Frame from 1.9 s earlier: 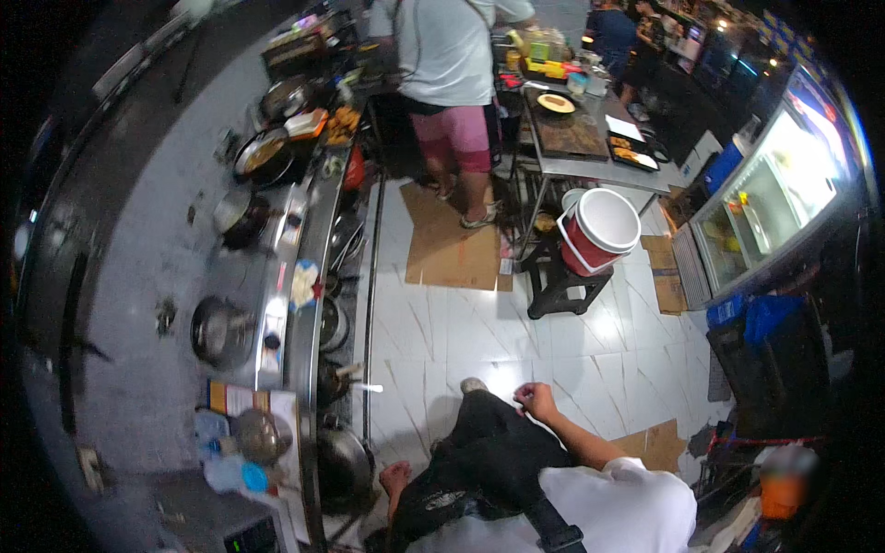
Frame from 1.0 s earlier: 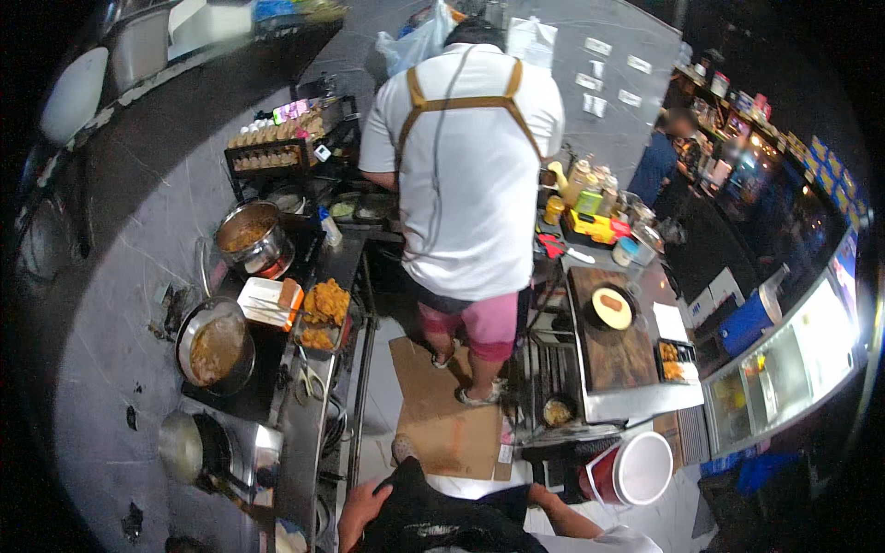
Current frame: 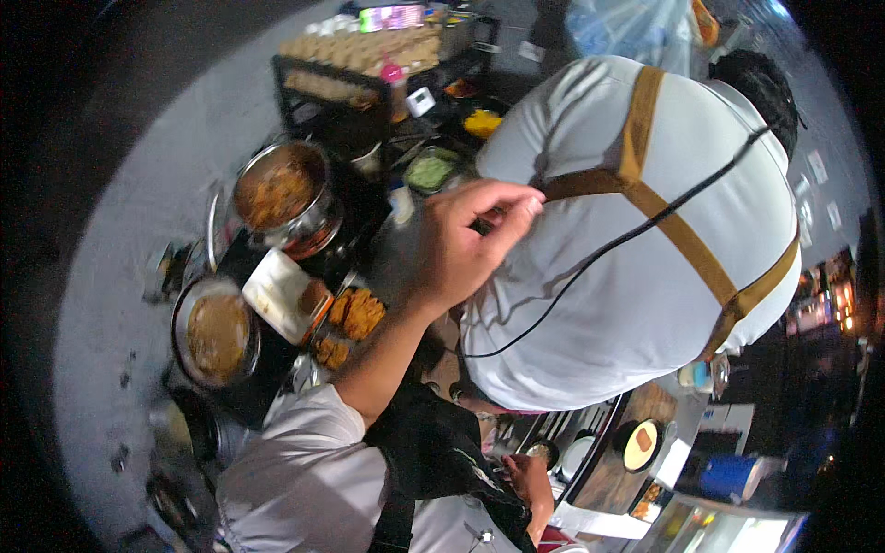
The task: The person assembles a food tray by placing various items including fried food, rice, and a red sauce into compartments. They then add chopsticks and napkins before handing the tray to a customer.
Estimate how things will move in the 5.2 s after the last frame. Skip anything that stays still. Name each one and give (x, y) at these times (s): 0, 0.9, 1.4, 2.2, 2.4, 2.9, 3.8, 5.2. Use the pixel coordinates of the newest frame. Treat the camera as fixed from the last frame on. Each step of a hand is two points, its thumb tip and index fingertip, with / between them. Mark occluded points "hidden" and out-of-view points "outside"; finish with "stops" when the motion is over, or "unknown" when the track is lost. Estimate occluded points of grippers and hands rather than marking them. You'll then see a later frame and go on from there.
left hand: (528, 204)/(531, 199) (677, 110)/(678, 108) (623, 62)/(653, 60) (668, 113)/(681, 89) (667, 232)/(650, 227) outside outside (711, 455)/(712, 442)
right hand: (506, 461)/(508, 459) (480, 446)/(474, 452) (500, 421)/(493, 425) (391, 503)/(389, 500) (391, 506)/(387, 505) (403, 543)/(399, 540) outside (697, 447)/(695, 450)

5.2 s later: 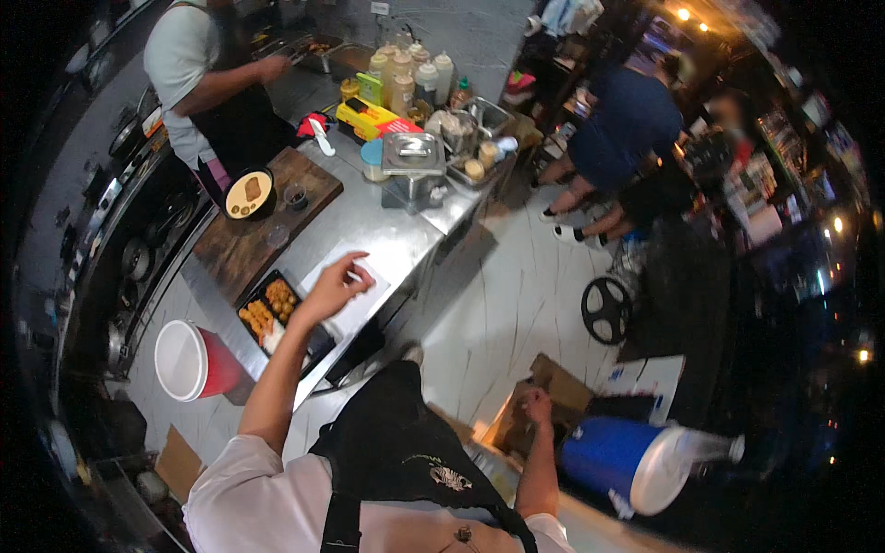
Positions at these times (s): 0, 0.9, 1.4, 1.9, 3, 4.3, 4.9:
clear plastic glove: hidden hidden (342, 93) (349, 107) (351, 94) (358, 94) (352, 77)
left hand: (369, 285)/(369, 258) (339, 103)/(342, 108) (339, 112)/(345, 114) (350, 109)/(354, 110) (356, 97)/(352, 102) (362, 92)/(342, 94) (362, 101)/(365, 104)
right hand: (528, 392)/(526, 397) (475, 125)/(472, 121) (350, 92)/(348, 89) (355, 96)/(351, 91) (362, 97)/(357, 90) (359, 77)/(360, 79) (382, 83)/(379, 83)

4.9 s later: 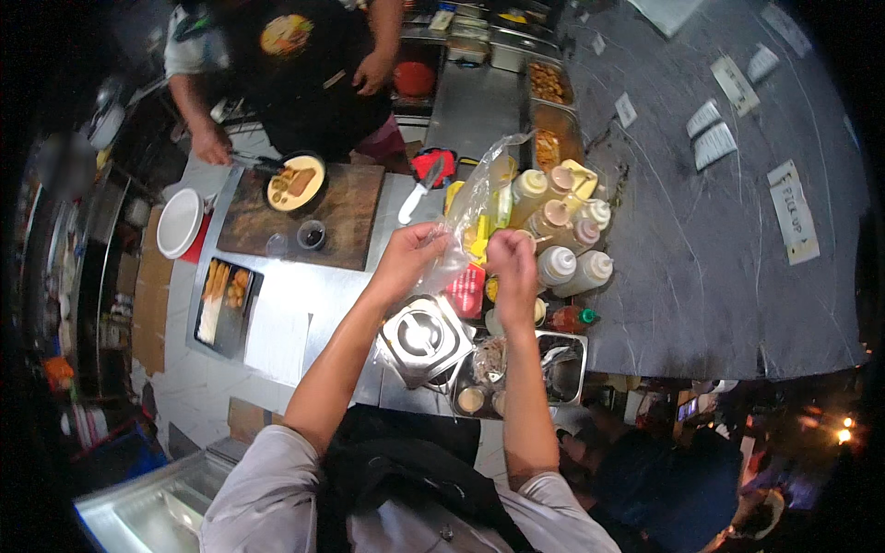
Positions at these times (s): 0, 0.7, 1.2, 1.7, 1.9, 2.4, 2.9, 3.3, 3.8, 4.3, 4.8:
clear plastic glove: (477, 194) (183, 345) (135, 373) (97, 362) (94, 346) (77, 328) (82, 345) (85, 375) (76, 336) (80, 311) (69, 317)
clear plastic glove: (431, 274) (184, 433) (139, 402) (93, 401) hidden hidden hidden hidden hidden hidden (48, 318)
left hand: (450, 238)/(455, 243) (183, 405)/(166, 379) (132, 387)/(130, 382) (90, 399)/(88, 401) unknown
right hand: (491, 245)/(501, 235) (186, 370)/(193, 375) (131, 355)/(137, 361) (97, 364)/(99, 364) (91, 339)/(92, 341) (75, 328)/(77, 328) (85, 353)/(87, 354) (85, 378)/(88, 379) (78, 330)/(80, 331) (81, 315)/(84, 318) (67, 305)/(69, 307)

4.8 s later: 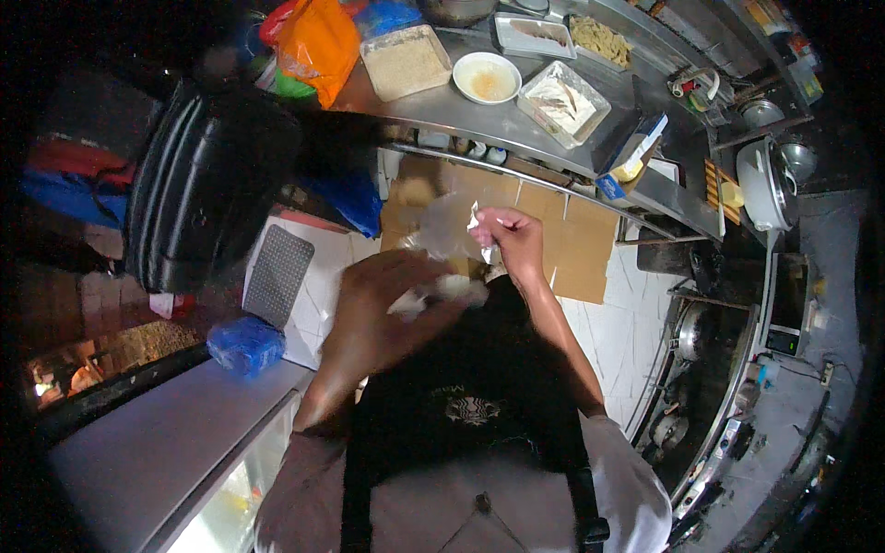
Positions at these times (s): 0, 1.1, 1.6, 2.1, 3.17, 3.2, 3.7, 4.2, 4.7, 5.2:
clear plastic glove: (449, 225) (436, 356) (350, 453) (314, 476) (282, 514) (282, 512) (330, 463) (420, 346) (457, 213) (497, 139)
clear plastic glove: (431, 294) (450, 372) (403, 470) (353, 489) hidden hidden (344, 499) (405, 410) (424, 267) (438, 181)
red and black door: (124, 166) (130, 294) (145, 487) stops
left hand: (450, 303)/(440, 270) (400, 358)/(410, 329) (352, 471)/(343, 463) (331, 497)/(316, 487) (298, 526)/(290, 528) (304, 523)/(299, 522) (314, 468)/(322, 461) (390, 367)/(392, 340) (453, 163)/(453, 171) (485, 103)/(488, 115)
right hand: (483, 218)/(480, 215) (421, 334)/(419, 347) (331, 438)/(336, 436) (298, 460)/(307, 456) (289, 499)/(295, 496) (290, 499)/(298, 495) (345, 459)/(349, 453) (450, 339)/(450, 337) (498, 235)/(481, 204) (517, 175)/(522, 171)

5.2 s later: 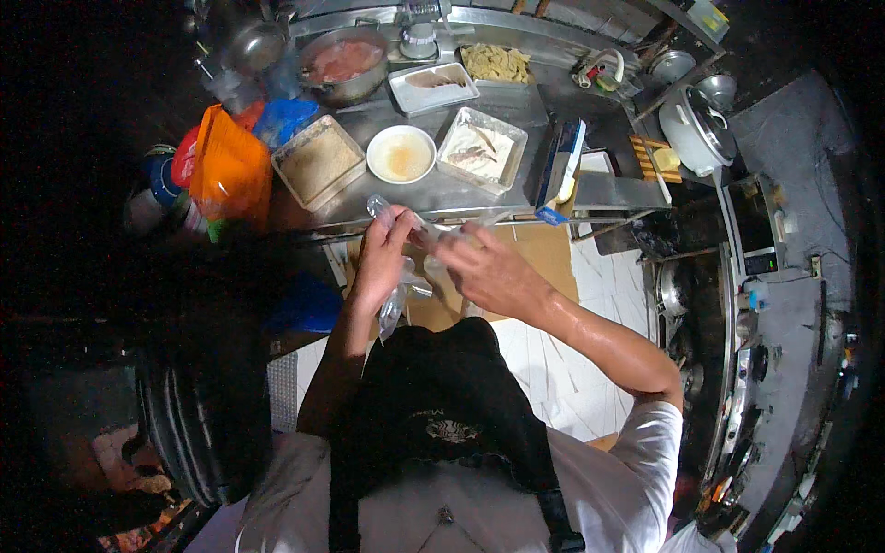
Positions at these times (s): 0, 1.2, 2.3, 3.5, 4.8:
clear plastic glove: (431, 246) (557, 88) (646, 111) (701, 398) outside
clear plastic glove: (393, 304) hidden (592, 101) (641, 349) outside
left hand: (408, 213)/(414, 219) (549, 122)/(556, 105) (627, 151)/(639, 142) (649, 372)/(653, 371) outside
right hand: (461, 278)/(464, 269) (582, 98)/(558, 80) (620, 117)/(640, 105) (719, 394)/(735, 415) outside

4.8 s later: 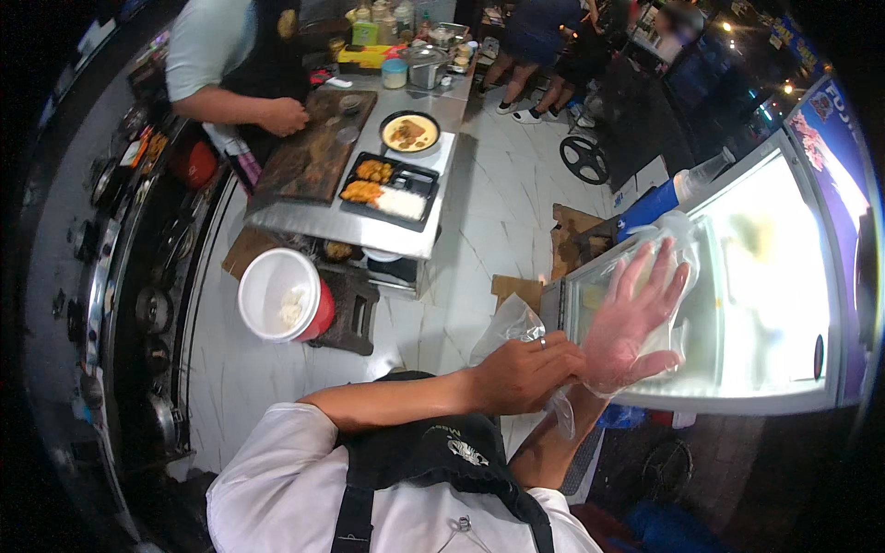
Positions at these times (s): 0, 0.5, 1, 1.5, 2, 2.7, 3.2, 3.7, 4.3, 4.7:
clear plastic glove: (640, 304) (621, 163) (591, 65) (538, 14) (520, 13) (495, 35) (475, 32) (452, 32) (472, 29) (465, 25)
clear plastic glove: (514, 329) (612, 217) (588, 97) (560, 39) hidden hidden hidden hidden hidden hidden
left hand: (559, 383)/(582, 374) (610, 203)/(617, 197) (586, 93)/(589, 86) (554, 38)/(555, 30) (525, 22)/(518, 17) (458, 48)/(456, 52) (438, 26)/(438, 32) (417, 14)/(420, 24) (440, 8)/(448, 18) (429, 9)/(433, 17)
right hand: (688, 364)/(674, 261) (654, 171)/(626, 138) (616, 67)/(587, 43) (557, 10)/outside outside (483, 14)/(466, 32) (468, 16)/(453, 36) (471, 28)/(463, 36) (472, 36)/(458, 38) (468, 23)/(468, 27)

